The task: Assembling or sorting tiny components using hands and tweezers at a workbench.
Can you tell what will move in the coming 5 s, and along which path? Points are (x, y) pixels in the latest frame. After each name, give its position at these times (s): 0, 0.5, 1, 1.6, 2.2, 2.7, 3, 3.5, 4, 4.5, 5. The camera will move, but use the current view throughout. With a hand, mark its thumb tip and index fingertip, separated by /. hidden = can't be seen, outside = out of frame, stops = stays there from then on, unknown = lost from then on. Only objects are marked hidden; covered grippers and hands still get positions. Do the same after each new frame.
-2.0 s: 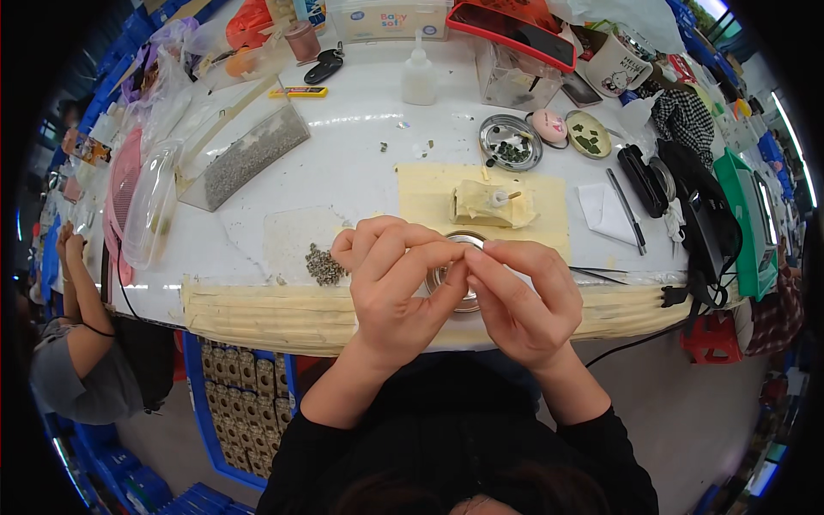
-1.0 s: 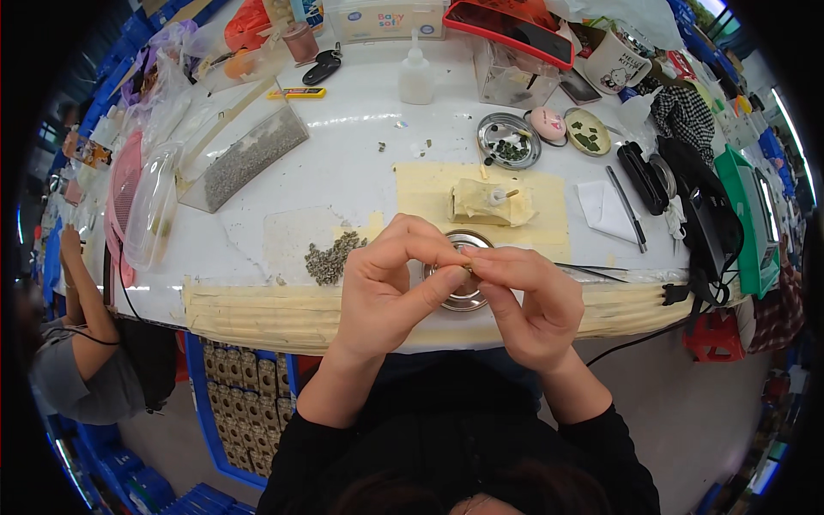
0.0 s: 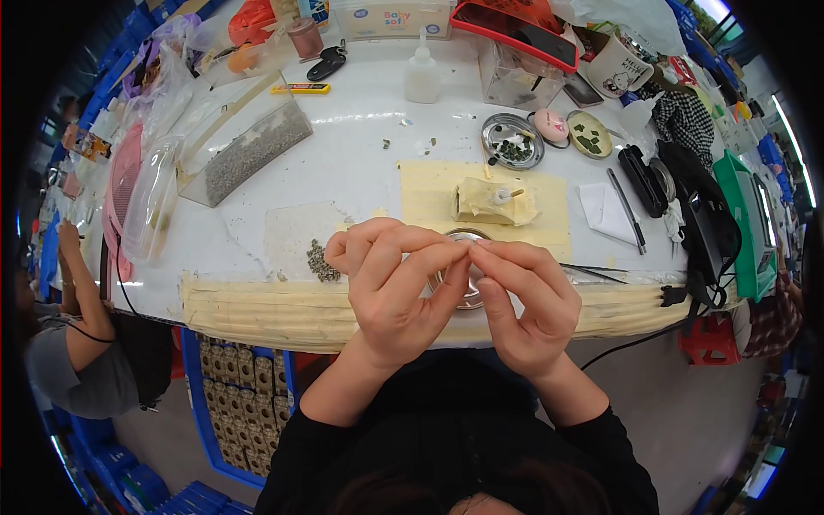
tiny metal jewelry setting: (469, 250) (476, 260) (486, 260) (475, 254) (482, 259) hidden hidden hidden (460, 250) (477, 255) (492, 261)
left hand: (459, 258)/(460, 248) (464, 272)/(468, 251) (467, 268)/(472, 256) (462, 262)/(464, 252) (463, 268)/(470, 257) (462, 266)/(465, 256) (466, 265)/(465, 255) (478, 288)/(479, 278) (455, 260)/(452, 245) (459, 260)/(466, 248) (472, 271)/(478, 258)
right hand: (481, 272)/(477, 246) (516, 254)/(468, 245) (494, 258)/(478, 256) (478, 265)/(484, 251) (484, 270)/(481, 250) (477, 271)/(483, 254) (478, 268)/(484, 248) (498, 293)/(485, 275) (485, 282)/(467, 254) (501, 273)/(475, 247) (496, 269)/(493, 253)

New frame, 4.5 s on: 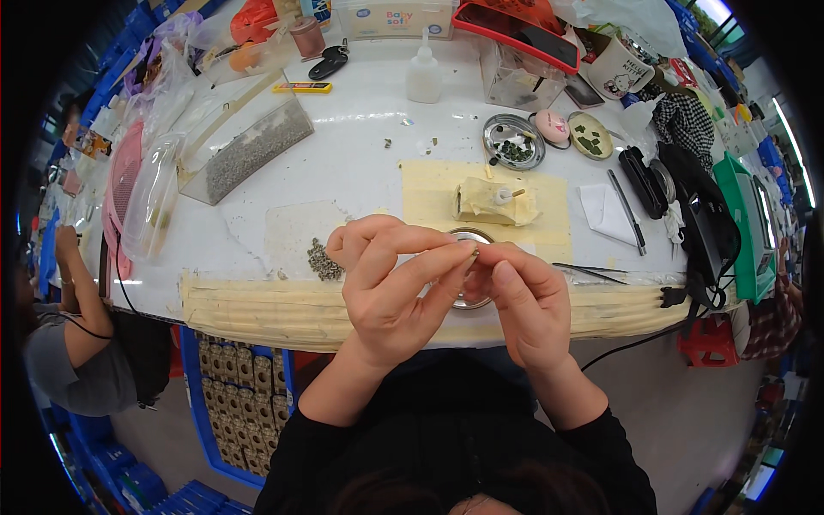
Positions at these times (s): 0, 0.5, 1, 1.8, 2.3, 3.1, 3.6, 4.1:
left hand: (457, 259)/(463, 247) (469, 271)/(476, 257) (465, 265)/(471, 251) (463, 266)/(468, 253) (468, 274)/(472, 263) (464, 274)/(470, 252) (466, 272)/(470, 253) (466, 268)/(468, 251)
right hand: (498, 272)/(472, 246) (494, 268)/(491, 253) (489, 276)/(485, 249) (481, 272)/(481, 256) (489, 284)/(476, 259) (513, 271)/(470, 243) (489, 279)/(484, 245) (494, 289)/(486, 251)

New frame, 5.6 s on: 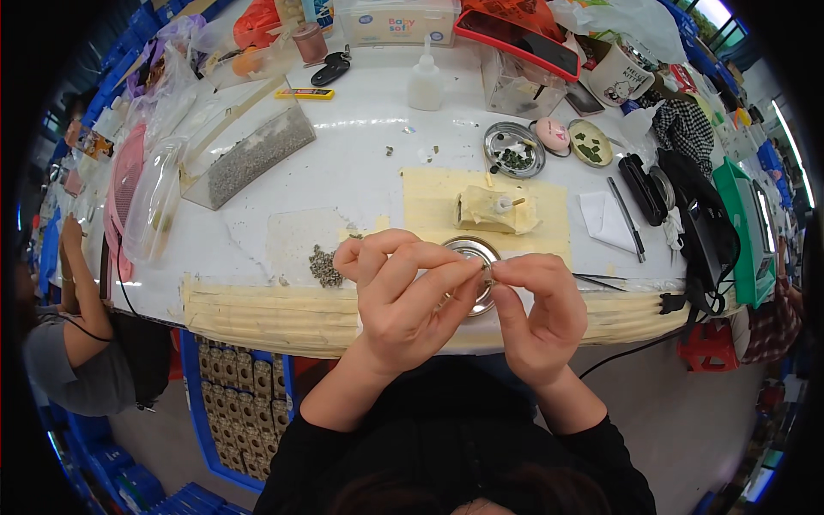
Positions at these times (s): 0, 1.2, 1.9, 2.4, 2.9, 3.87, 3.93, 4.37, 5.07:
left hand: (468, 276)/(476, 263) (466, 281)/(478, 268) (467, 285)/(476, 270) (466, 279)/(472, 268) (466, 279)/(476, 271) (310, 281)/(303, 264) (305, 283)/(299, 266) (309, 252)/(314, 237) (305, 256)/(302, 250)
right hand: (487, 286)/(497, 267) (494, 279)/(493, 262) (500, 281)/(484, 265) (498, 286)/(501, 264) (489, 283)/(478, 257) (529, 285)/(525, 274) stops

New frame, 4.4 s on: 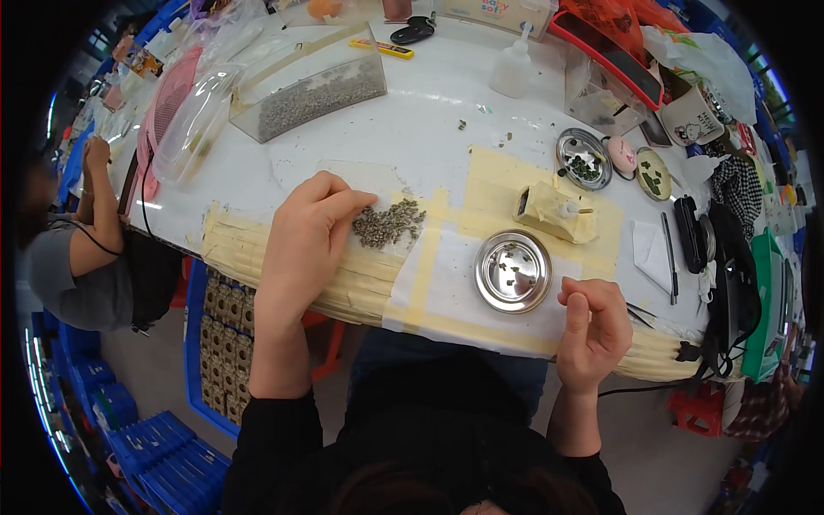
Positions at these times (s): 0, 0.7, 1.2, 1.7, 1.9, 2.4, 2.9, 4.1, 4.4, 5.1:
tiny metal jewelry setting: hidden hidden (346, 209) (322, 218) (356, 227) (425, 248) (515, 276) (519, 256) stops
left hand: (353, 207)/(362, 193) (348, 211)/(346, 204) (328, 202)/(323, 198) (320, 223)/(318, 214) (343, 235)/(342, 224) (352, 232)/(350, 221) (495, 280)/(504, 262) (504, 266)/(516, 242) (506, 266)/(513, 245) (497, 262)/(506, 246)
right hand: (566, 294)/(566, 285) (565, 293)/(563, 285) (571, 290)/(566, 282) (569, 289)/(566, 280) (569, 288)/(565, 279) (570, 286)/(564, 278) (533, 301)/(541, 281) (527, 253)/(536, 252) stops

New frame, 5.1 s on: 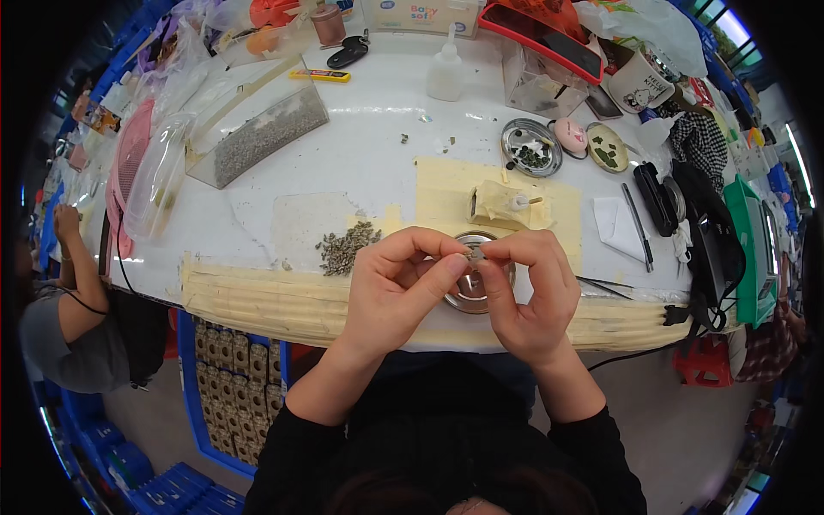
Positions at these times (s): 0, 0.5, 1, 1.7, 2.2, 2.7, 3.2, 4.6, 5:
thin glue applicator needle: (534, 201) (534, 201) (534, 201) (534, 201) (534, 201) (534, 201) (534, 201) (524, 247) (562, 209)
right hand: (478, 257)/(490, 250) (480, 256)/(487, 251) (475, 261)/(486, 256) (478, 260)/(486, 251) (479, 263)/(487, 256) (479, 265)/(486, 257) (546, 206)/(553, 191) (527, 240)/(530, 237) (567, 207)/(569, 209)

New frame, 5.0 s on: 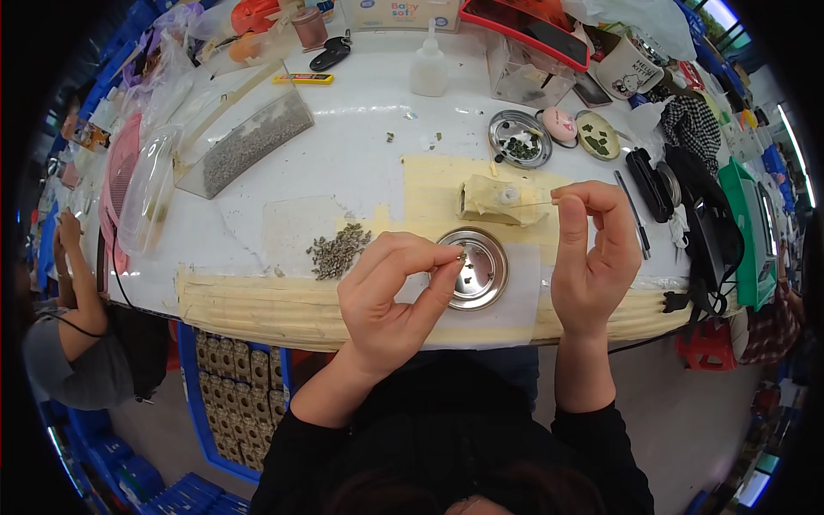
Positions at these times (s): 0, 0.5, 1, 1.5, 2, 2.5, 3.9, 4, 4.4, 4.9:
tiny metal jewelry setting: (462, 255) (456, 252) (460, 250) (463, 256) (470, 263) (475, 270) (483, 282) (480, 275) (480, 262) (477, 270)
thin glue applicator needle: (554, 201) (525, 191) stops
left hand: (452, 262)/(452, 250) (448, 260)/(445, 246) (448, 258)/(445, 245) (452, 261)/(450, 247) (457, 269)/(463, 251) (460, 275)/(469, 257) (471, 280)/(474, 270) (468, 275)/(471, 264) (469, 268)/(472, 255) (463, 279)/(469, 263)
right hand: (559, 198)/(560, 200) (512, 221)/(514, 207) (481, 268)/(474, 248) (478, 269)/(466, 256) (477, 266)/(470, 260) (479, 273)/(473, 266) (485, 285)/(490, 279) (483, 279)/(491, 272) (485, 268)/(489, 258) (487, 268)/(474, 267)

